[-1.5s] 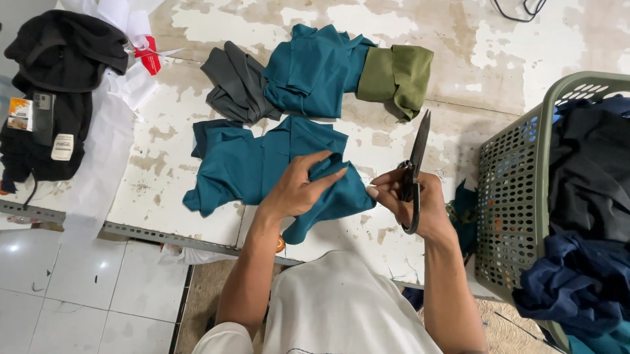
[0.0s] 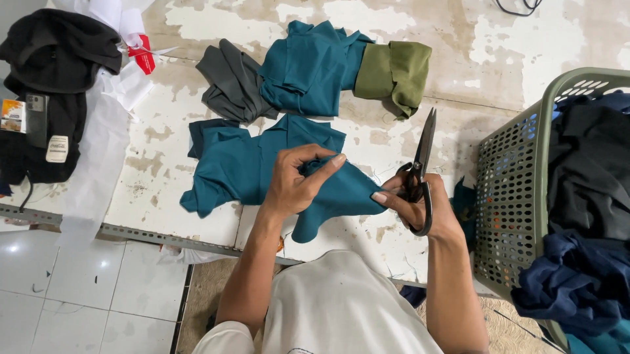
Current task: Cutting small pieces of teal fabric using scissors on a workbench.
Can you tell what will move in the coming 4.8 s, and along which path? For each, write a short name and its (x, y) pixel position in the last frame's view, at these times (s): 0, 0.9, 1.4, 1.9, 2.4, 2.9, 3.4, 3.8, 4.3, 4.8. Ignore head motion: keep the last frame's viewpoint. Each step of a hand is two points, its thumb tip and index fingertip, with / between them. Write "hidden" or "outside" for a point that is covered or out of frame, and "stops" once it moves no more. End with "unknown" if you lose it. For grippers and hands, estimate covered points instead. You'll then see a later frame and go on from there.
black-handled scissors: (419, 172) (448, 165) (452, 157) (394, 167) (374, 167) (371, 158) (375, 157) (387, 159) (423, 151) (427, 168)
teal fabric piece: (337, 195) (324, 180) (311, 182) (329, 195) (314, 176) (313, 166) (312, 161) stops
left hand: (344, 155)/(344, 165) (324, 146)/(326, 161) (309, 145)/(308, 166) (353, 169)/(344, 187) (334, 136)/(331, 133) (331, 189)/(350, 210) (330, 162)/(336, 169) (334, 157)/(331, 155) (316, 146)/(323, 153) (330, 159)/(327, 156)
right hand: (380, 195)/(382, 192) (406, 171)/(403, 178) (418, 157)/(424, 161) (358, 195)/(360, 176) (347, 188)/(350, 181) (341, 167)/(347, 167) (344, 169)/(352, 169) (354, 171)/(362, 169) (392, 166)/(392, 158) (410, 172)/(398, 182)

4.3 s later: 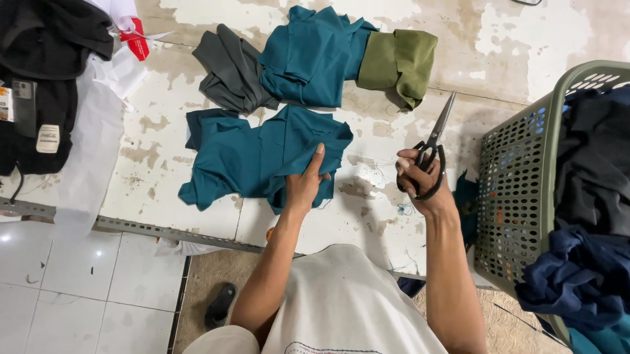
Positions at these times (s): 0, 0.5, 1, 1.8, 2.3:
black-handled scissors: (431, 146) (435, 163) (377, 208) (408, 172) (412, 153)
teal fabric piece: (310, 154) (314, 153) (324, 162) (329, 166) (328, 169)
left hand: (323, 140)/(328, 147) (337, 154)/(333, 150) (360, 169)/(349, 154) (361, 174)/(353, 161) (363, 180)/(357, 164)
right hand: (399, 161)/(399, 152) (417, 167)/(404, 177) (376, 212)/(352, 221) (359, 180)/(372, 175) (361, 166)/(375, 162)

